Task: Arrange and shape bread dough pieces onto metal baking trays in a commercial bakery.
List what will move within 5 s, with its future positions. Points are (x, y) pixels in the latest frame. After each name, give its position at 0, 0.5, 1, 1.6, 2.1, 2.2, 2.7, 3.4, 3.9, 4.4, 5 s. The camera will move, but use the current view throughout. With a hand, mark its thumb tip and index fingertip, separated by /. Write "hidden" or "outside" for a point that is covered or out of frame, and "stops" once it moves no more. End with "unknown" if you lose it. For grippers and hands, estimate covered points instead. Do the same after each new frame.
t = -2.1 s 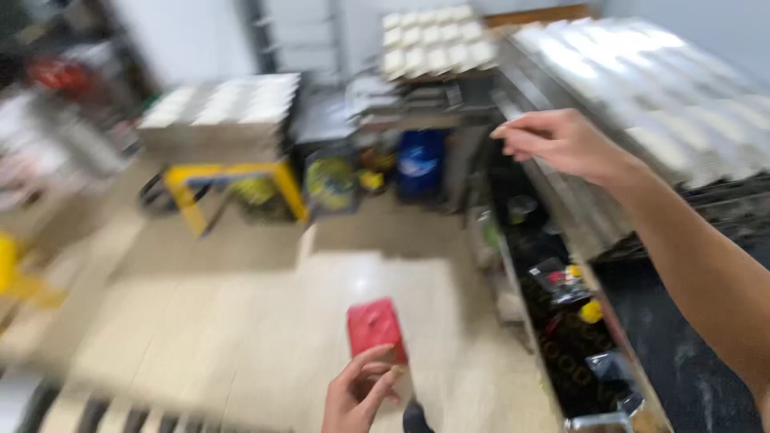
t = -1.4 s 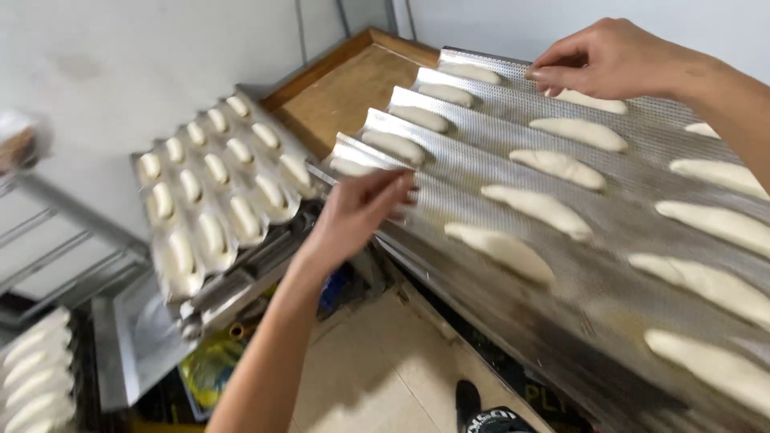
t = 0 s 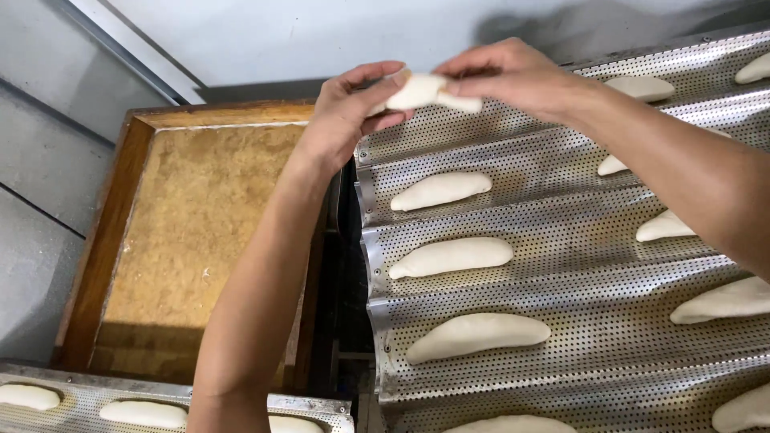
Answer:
bread dough piece: (426, 93) (452, 125) (452, 102) stops
bread dough piece: (442, 190) (442, 190) (452, 160) (449, 116) (460, 155) (463, 158) (458, 151) stops
bread dough piece: (451, 256) (451, 256) (451, 256) (451, 256) (451, 256) (451, 256) (451, 256) (463, 218) (473, 211) (499, 167) (499, 167)
bread dough piece: (478, 334) (478, 334) (478, 334) (478, 334) (478, 334) (478, 334) (478, 334) (478, 334) (478, 334) (465, 276) (482, 254)
left hand: (404, 88)/(402, 70) (410, 127)/(400, 130) (431, 131)/(429, 134) (425, 112)/(429, 101) (399, 158)/(405, 150) (395, 161)/(399, 154) (410, 155)/(410, 143) (456, 220)/(453, 202) (415, 216)/(418, 205) (421, 223)/(421, 216) (464, 259)/(467, 241)
right hand: (449, 94)/(435, 77) (506, 131)/(501, 107) (444, 183)/(434, 167) (480, 134)/(459, 104) (524, 144)/(514, 133) (533, 146)/(523, 136) (499, 165)/(494, 145) (495, 238)/(485, 207) (545, 210)/(539, 192) (467, 295)/(453, 270) (524, 290)/(508, 252)

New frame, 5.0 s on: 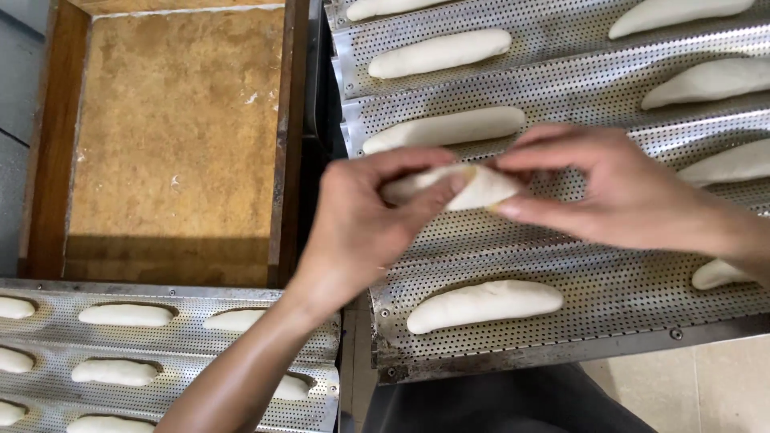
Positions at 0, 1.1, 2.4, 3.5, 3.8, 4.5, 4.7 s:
bread dough piece: (463, 188) outside stops
bread dough piece: (485, 304) (463, 264) (515, 240) hidden hidden outside outside
left hand: (444, 197)/(446, 176) (456, 242)/(454, 222) (428, 265)/(406, 249) outside outside outside outside
right hand: (510, 223)/(492, 181) (469, 297)/(456, 261) (601, 248)/(583, 220) outside outside outside outside

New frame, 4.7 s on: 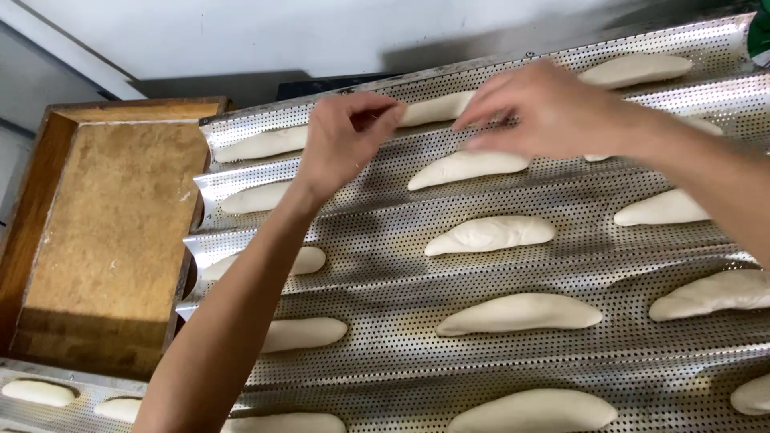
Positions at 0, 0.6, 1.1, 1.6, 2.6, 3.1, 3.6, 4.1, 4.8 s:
bread dough piece: (467, 167) (460, 147) (462, 144) (453, 138) stops
bread dough piece: (490, 235) (490, 235) (490, 235) (490, 235) (487, 185) (473, 199) (473, 186) stops
bread dough piece: (520, 314) (520, 314) (520, 314) (520, 314) (520, 314) (520, 314) (474, 262) (514, 250) (472, 251)
left hand: (402, 116)/(399, 110) (464, 138)/(457, 139) (413, 143)/(414, 146) (406, 160)/(404, 160) (449, 184)/(455, 171) (410, 206)/(407, 196) (439, 222)/(442, 210) (511, 254)/(509, 244) (402, 263)/(392, 251)
right hand: (470, 151)/(460, 125) (491, 169)/(480, 130) (526, 139)/(512, 126) (488, 180)/(476, 152) (523, 180)/(507, 164) (555, 199)/(552, 177) (476, 289)/(461, 260) (553, 286)/(547, 242) (561, 270)/(559, 236)

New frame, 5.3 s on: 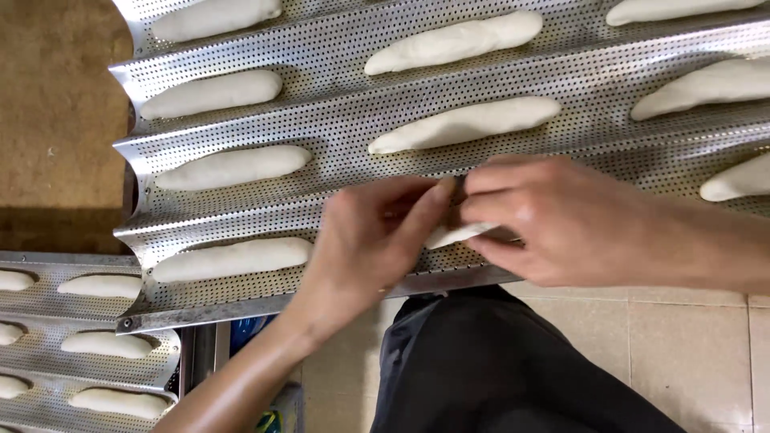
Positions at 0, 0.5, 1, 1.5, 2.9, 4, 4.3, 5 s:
bread dough piece: (467, 231) (479, 191) (459, 202) (333, 345) stops
bread dough piece: (680, 8) (680, 8) (680, 8) (680, 8) (680, 8) (680, 8) (680, 8) (540, 58)
left hand: (448, 195)/(448, 188) (459, 196)/(457, 171) (394, 218)/(376, 215) (373, 148)/(369, 138) outside outside outside (496, 18)/(488, 14)
right hand: (479, 252)/(473, 227) (536, 219)/(515, 177) (536, 209)/(528, 176) outside outside outside outside (523, 101)/(512, 69)

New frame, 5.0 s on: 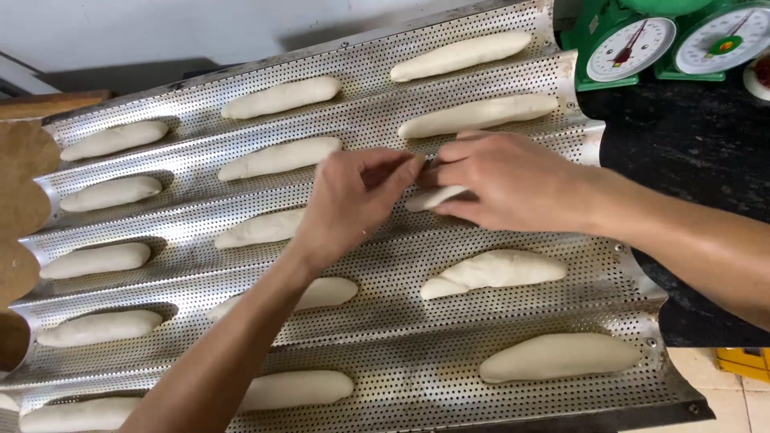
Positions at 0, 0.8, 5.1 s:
bread dough piece: (443, 196) (487, 167) (324, 172)
left hand: (414, 167)/(414, 160) (446, 167)/(447, 162) (361, 213)/(361, 236)
right hand: (447, 218)/(440, 193) (508, 167)/(490, 147) (495, 248)/(470, 220)

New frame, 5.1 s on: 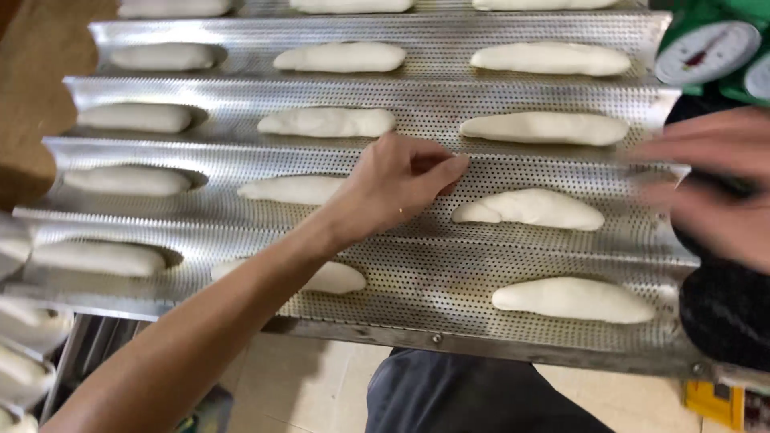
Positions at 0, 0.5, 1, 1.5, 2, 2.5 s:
bread dough piece: (529, 209) (479, 185) (489, 165) (473, 184) (473, 160) (473, 160)
bread dough piece: (574, 300) (574, 300) (574, 300) (574, 300) (472, 262) (514, 260)
left hand: (463, 161)/(449, 188) (457, 150)/(459, 197) (455, 164)/(464, 141) (409, 188)/(407, 173) (428, 212)/(436, 196) (500, 258)/(505, 242)
right hand: (618, 240)/(594, 199) (501, 216)/(496, 160) (525, 183)/(507, 149) (557, 203)/(556, 173) (488, 280)/(479, 242) (544, 293)/(543, 243)

